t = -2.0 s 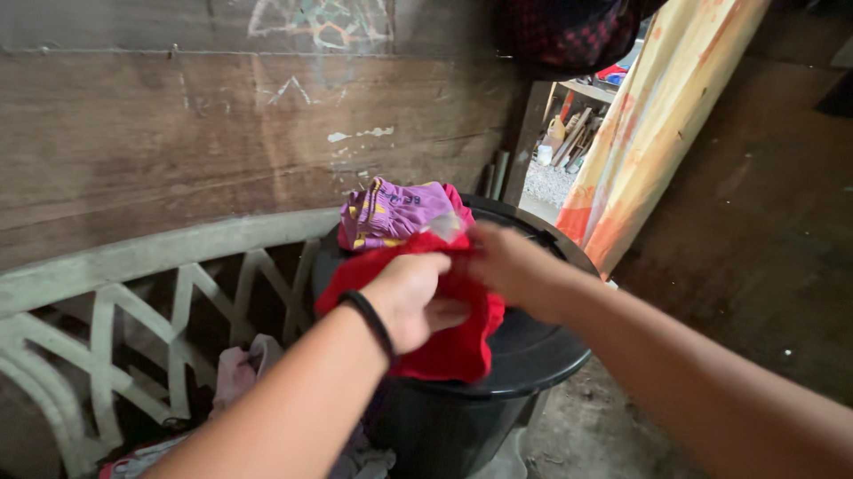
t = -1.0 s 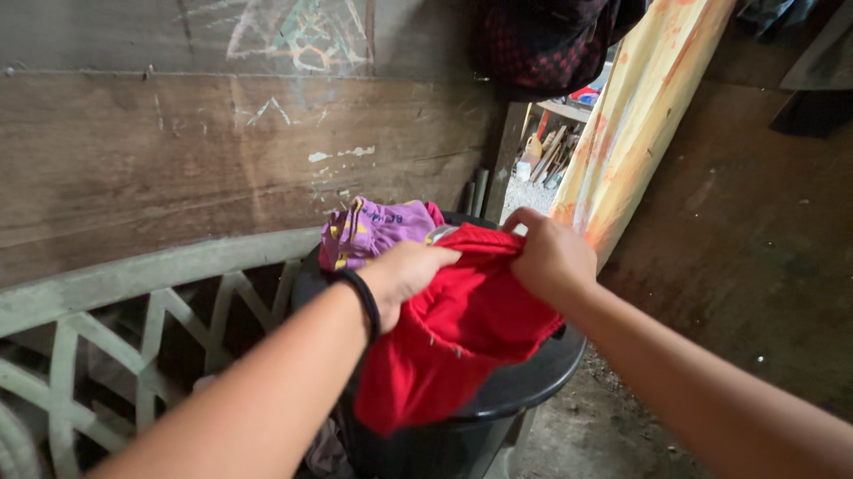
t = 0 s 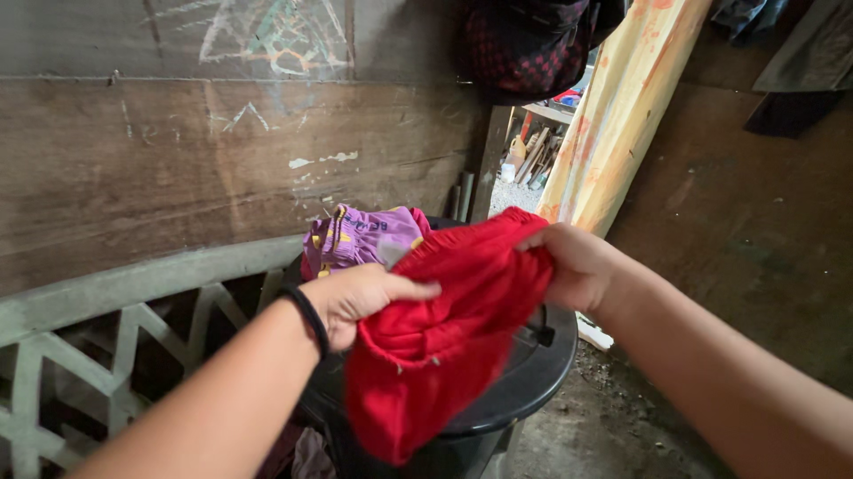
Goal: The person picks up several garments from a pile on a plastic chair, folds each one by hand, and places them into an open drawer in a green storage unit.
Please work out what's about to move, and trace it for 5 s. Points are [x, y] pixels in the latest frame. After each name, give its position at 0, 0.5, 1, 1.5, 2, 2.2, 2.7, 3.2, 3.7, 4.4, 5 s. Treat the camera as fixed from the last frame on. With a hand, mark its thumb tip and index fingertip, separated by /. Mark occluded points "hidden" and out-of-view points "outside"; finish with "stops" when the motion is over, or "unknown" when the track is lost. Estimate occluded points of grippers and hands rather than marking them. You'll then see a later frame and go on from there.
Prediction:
red shorts: [443, 326] [425, 318] [491, 236] [428, 322] [441, 297] [435, 281] [448, 272] [421, 334] [336, 373] [131, 383] outside
left hand: [428, 272]/[450, 281] [412, 200]/[473, 233] [304, 243]/[310, 214] [400, 257]/[392, 234] [367, 255]/[388, 246] [365, 193]/[426, 191] [358, 181]/[398, 195] [429, 170]/[443, 222] [291, 250]/[332, 276] outside outside
right hand: [508, 240]/[493, 240] [485, 230]/[468, 244] [678, 119]/[660, 123] [462, 262]/[471, 241] [518, 196]/[512, 202] [478, 258]/[456, 265] [564, 196]/[542, 206] [457, 205]/[425, 218] [342, 206]/[316, 231] [251, 301]/[233, 291] [238, 336]/[254, 311]

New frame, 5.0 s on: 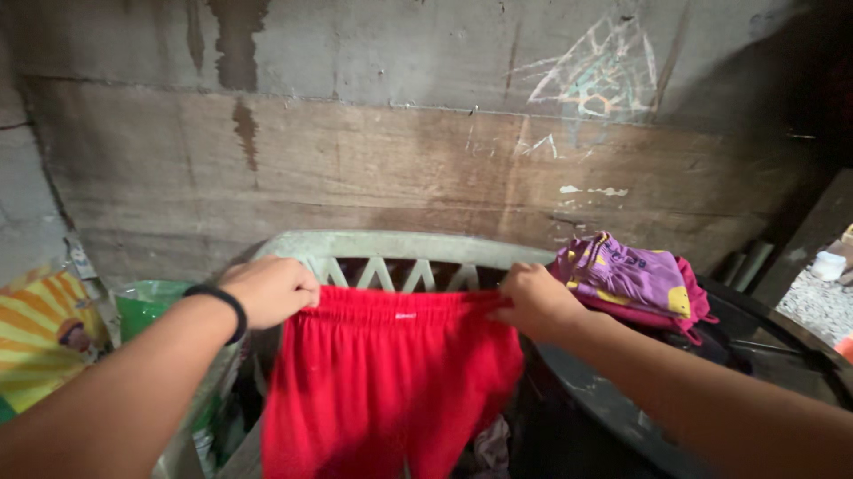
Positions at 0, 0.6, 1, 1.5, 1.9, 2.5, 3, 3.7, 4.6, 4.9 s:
red shorts: [389, 379] [403, 313] [421, 340] [473, 310] [518, 342] [692, 323] outside outside outside [763, 379]
left hand: [314, 284]/[309, 297] [306, 205]/[305, 199] [436, 178]/[433, 197] [480, 191]/[471, 193] [533, 227]/[525, 205] [550, 271]/[566, 260] [657, 361]/[673, 359] outside/[818, 472] [720, 220]/[729, 221] [636, 370]/[659, 372]
right hand: [487, 305]/[503, 291] [520, 202]/[523, 207] [480, 181]/[471, 169] [541, 218]/[534, 209] [540, 271]/[544, 217] outside outside outside outside outside

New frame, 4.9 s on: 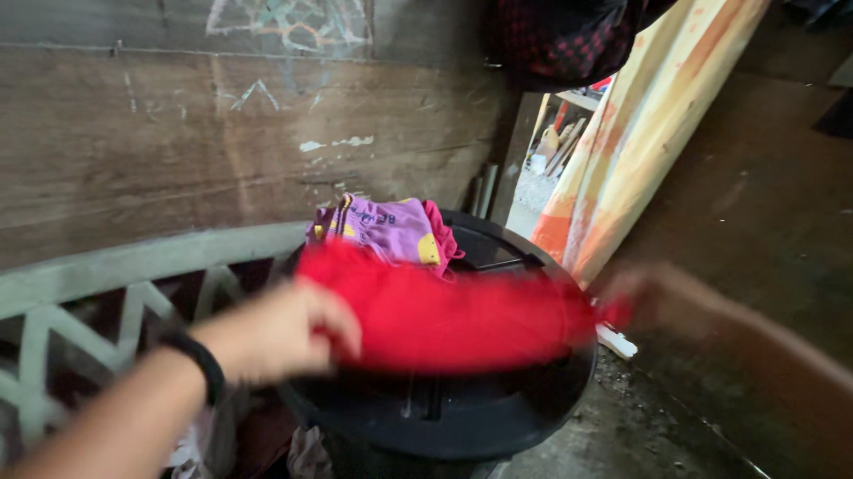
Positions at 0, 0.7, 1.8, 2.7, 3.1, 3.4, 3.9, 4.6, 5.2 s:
red shorts: [446, 317] [413, 382] [464, 268] [392, 315] [436, 379] [435, 376] [447, 349] [494, 357] [510, 333]
left hand: [325, 369]/[351, 359] [339, 335]/[338, 318] [338, 201]/[331, 160] [318, 213]/[322, 201] [325, 336]/[329, 325] [306, 320]/[299, 316] [328, 331]/[317, 316] [428, 276]/[424, 284] [449, 276]/[450, 268]
right hand: [631, 303]/[611, 298] [542, 351]/[545, 330] [642, 172]/[620, 148] [597, 221]/[587, 210] [567, 313]/[565, 299] [566, 311]/[561, 296] [408, 427]/[387, 369] [535, 389]/[526, 381] [556, 415]/[554, 368]

